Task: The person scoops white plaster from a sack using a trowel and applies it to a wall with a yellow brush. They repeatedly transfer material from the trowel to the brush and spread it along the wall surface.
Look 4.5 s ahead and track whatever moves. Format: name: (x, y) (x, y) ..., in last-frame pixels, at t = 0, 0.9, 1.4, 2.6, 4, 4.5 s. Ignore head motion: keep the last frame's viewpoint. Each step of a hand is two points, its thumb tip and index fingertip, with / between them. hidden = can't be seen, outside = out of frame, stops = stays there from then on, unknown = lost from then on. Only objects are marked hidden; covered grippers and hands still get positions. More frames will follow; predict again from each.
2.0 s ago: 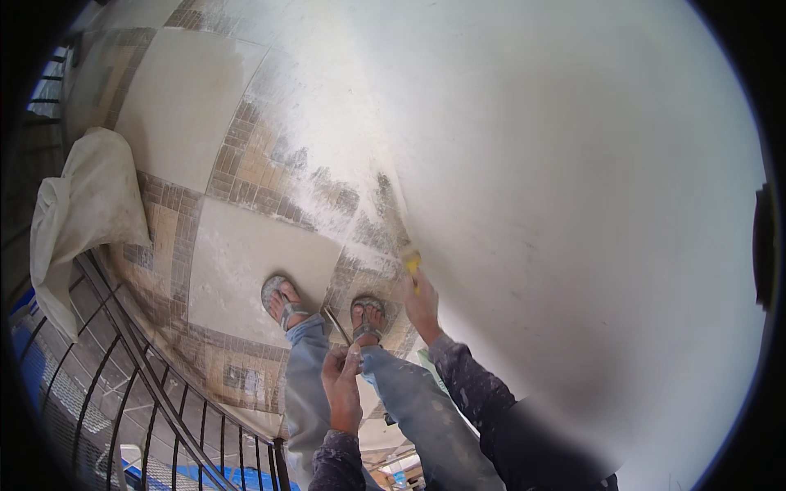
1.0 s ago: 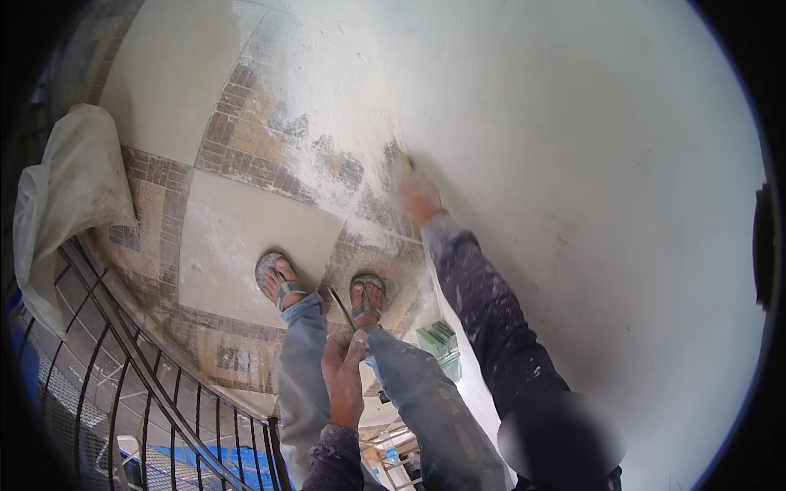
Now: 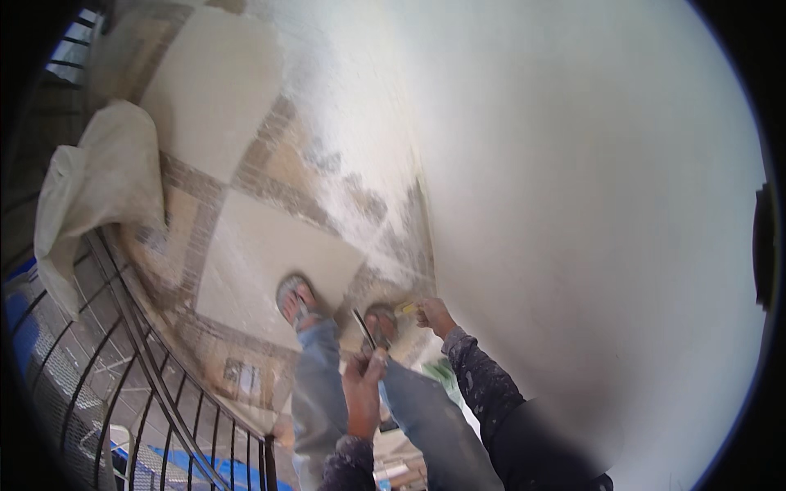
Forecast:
yellow-handled paintbrush: (409, 309) (391, 163) (377, 167) (398, 201) (385, 141) (313, 190)
flat metal scraper trowel: (365, 329) (345, 326) (344, 325) (327, 313) (290, 203) (289, 199)
left hand: (379, 356)/(377, 359) (362, 353)/(363, 355) (361, 350)/(362, 354) (344, 337)/(348, 343) (306, 230)/(307, 241) (310, 219)/(313, 233)
right hand: (421, 295)/(414, 304) (412, 183)/(406, 179) (400, 194)/(396, 193) (416, 237)/(407, 220) (395, 132)/(393, 141) (326, 201)/(322, 201)

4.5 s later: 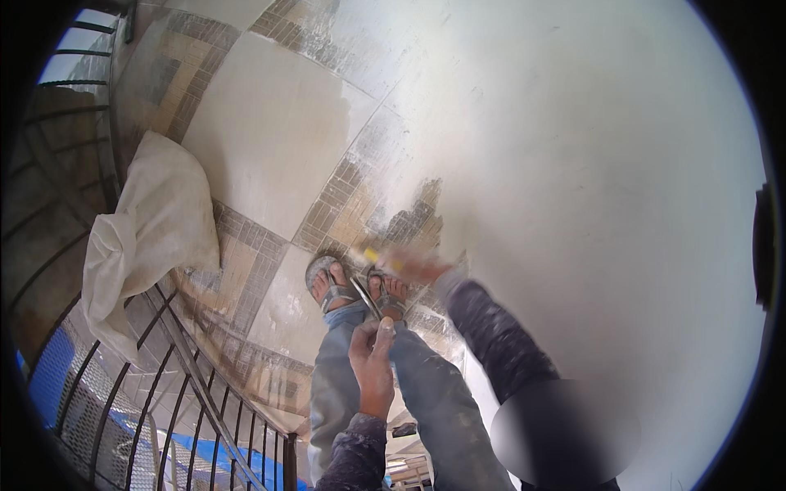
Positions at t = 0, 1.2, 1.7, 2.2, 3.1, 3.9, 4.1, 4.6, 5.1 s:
yellow-handled paintbrush: (372, 255) (402, 110) (417, 111) (422, 87) (369, 59) (261, 10) outside outside outside
flat metal scraper trowel: (366, 298) (369, 285) (370, 283) (340, 271) (250, 353) (123, 73) (175, 28) (185, 41) (186, 6)
left hand: (387, 323)/(386, 329) (388, 312)/(388, 315) (386, 308)/(388, 315) (364, 296)/(366, 303) (269, 360)/(273, 374) (120, 75)/(136, 91) (185, 13)/(186, 41) (187, 39)/(178, 58) (185, 8)/(175, 22)
right hand: (385, 270)/(380, 266) (410, 131)/(404, 126) (426, 127)/(420, 123) (432, 92)/(430, 90) (378, 70)/(377, 63) (270, 16)/(273, 14) outside outside outside

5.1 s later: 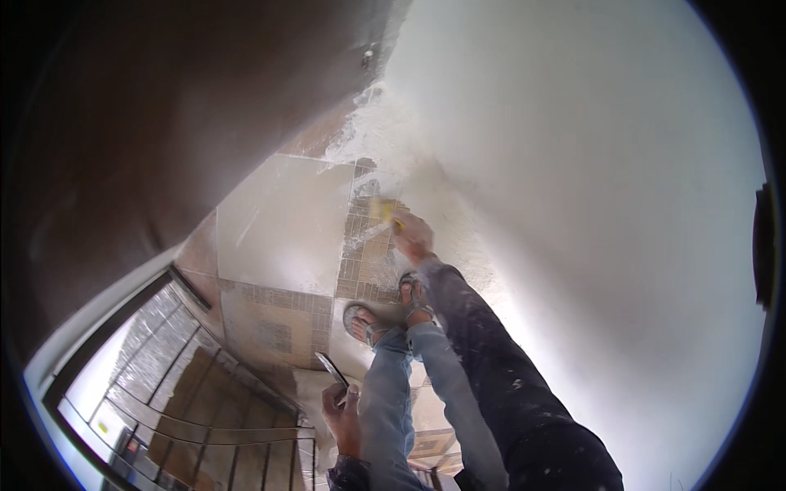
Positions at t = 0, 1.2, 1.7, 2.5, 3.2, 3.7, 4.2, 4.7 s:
yellow-handled paintbrush: (387, 211) (512, 429) (467, 467) (301, 450) (306, 454) outside outside (422, 467)
flat metal scraper trowel: (333, 371) hidden (509, 357) (493, 340) (348, 440) (365, 453) (479, 451) (524, 409)
white woven sack: (313, 405) (313, 405) (313, 405) (313, 405) (321, 407) (339, 434) (422, 448) (460, 418)
left hand: (353, 389)/(343, 387) (374, 302)/(393, 257) (491, 372)/(519, 343) (487, 347)/(485, 335) (361, 440)/(363, 425) (375, 451)/(374, 443) (481, 452)/(481, 444) (519, 413)/(517, 408)
right hand: (392, 223)/(393, 215) (501, 441)/(502, 426) (462, 477)/(452, 465) (318, 470)/(309, 457) (331, 447)/(328, 442) (361, 489)/(360, 483) outside/(430, 488) (436, 462)/(432, 455)

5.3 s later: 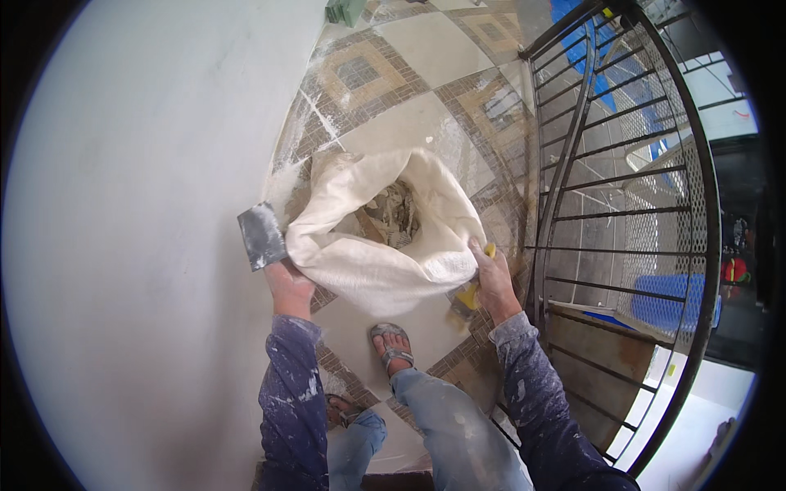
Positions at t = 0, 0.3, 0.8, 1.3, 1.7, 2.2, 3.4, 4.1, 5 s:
yellow-handled paintbrush: (469, 296) (433, 279) (450, 286) (405, 286) (409, 288) (455, 252) (389, 336) (291, 256) (273, 341)
flat metal scraper trowel: (262, 236) (259, 234) (262, 308) hidden hidden hidden (270, 317) (269, 372) (269, 368)
white woven sack: (383, 231) (376, 219) (381, 227) (384, 217) (370, 213) (376, 227) (375, 202) stops
left hand: (269, 234)/(284, 219) (268, 232)/(278, 224) (265, 322)/(260, 315) (332, 222)/(326, 189) (343, 174)/(337, 173) (325, 192)/(286, 168) (268, 328)/(263, 315) (266, 380)/(253, 374) (260, 374)/(256, 368)
right hand: (467, 241)/(460, 238) (464, 231)/(451, 231) (465, 238)/(457, 232) (434, 237)/(427, 240) (428, 242)/(423, 246) (440, 243)/(450, 226) (366, 313)/(358, 307) (285, 257)/(294, 247) (271, 358)/(276, 350)

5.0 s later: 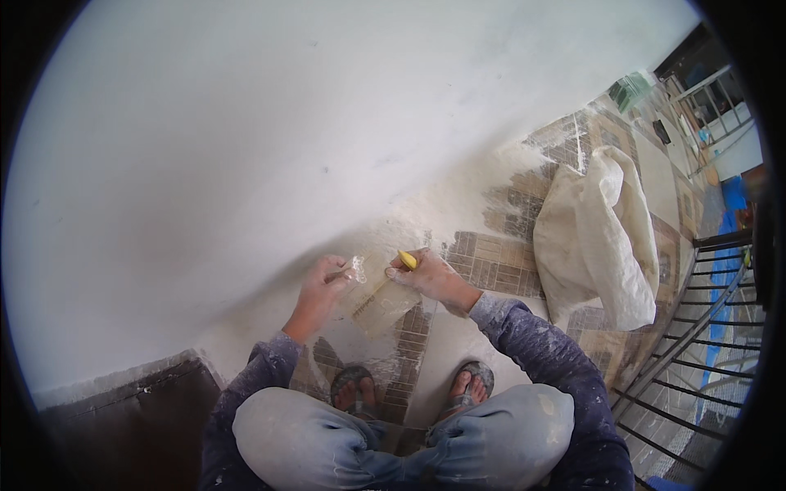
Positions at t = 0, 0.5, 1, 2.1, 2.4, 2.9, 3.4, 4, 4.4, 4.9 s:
yellow-handled paintbrush: (407, 261) (442, 231) (477, 181) (437, 239) (372, 267) (442, 269) (434, 265) (439, 276) (471, 247) (530, 142)
flat metal scraper trowel: (362, 282) (339, 292) (315, 299) (342, 284) (341, 279) (376, 245) (606, 203) (630, 224) (519, 164) (283, 325)
left hand: (348, 278)/(346, 267) (330, 308)/(330, 303) (311, 307)/(303, 296) (330, 297)/(328, 289) (330, 297)/(329, 285) (348, 264)/(350, 253) (582, 198)/(580, 191) (625, 190)/(620, 190) (486, 183)/(487, 172) (272, 341)/(270, 336)
right hand: (387, 275)/(393, 274) (425, 231)/(419, 232) (475, 187)/(479, 180) (434, 240)/(438, 243) (384, 263)/(383, 264) (452, 263)/(442, 267) (443, 261)/(434, 270) (445, 272)/(436, 276) (481, 251)/(476, 246) (525, 140)/(529, 139)

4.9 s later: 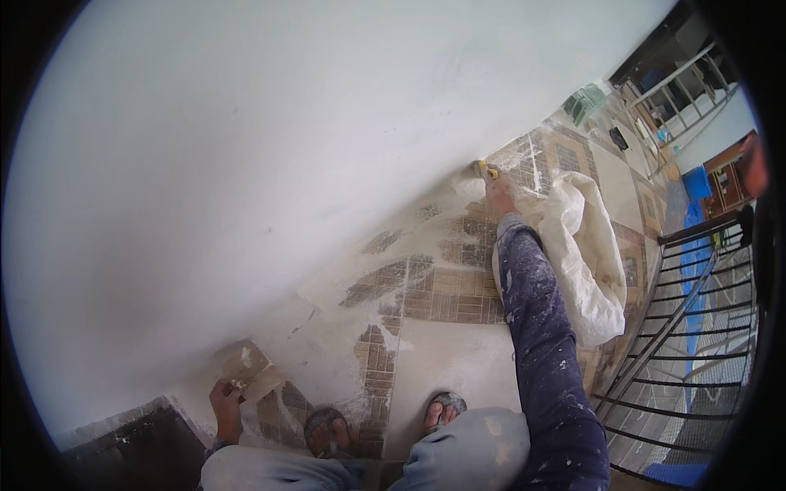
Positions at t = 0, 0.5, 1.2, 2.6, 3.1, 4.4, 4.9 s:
yellow-handled paintbrush: (484, 168) (346, 277) (410, 248) (377, 304) (333, 306) (304, 328) (382, 320)
flat metal scraper trowel: (249, 371) (268, 350) (283, 337) (279, 345) (278, 344) (279, 341) (290, 327)
left hand: (240, 387)/(237, 382) (259, 365)/(257, 362) (268, 353)/(269, 350) (268, 355)/(261, 360) (267, 356)/(260, 360) (266, 355)/(264, 348) (275, 347)/(273, 331)
right hand: (479, 166)/(483, 164) (348, 296)/(350, 279) (406, 261)/(410, 248) (374, 315)/(379, 308) (349, 311)/(351, 305) (314, 330)/(316, 326) (396, 327)/(391, 321)

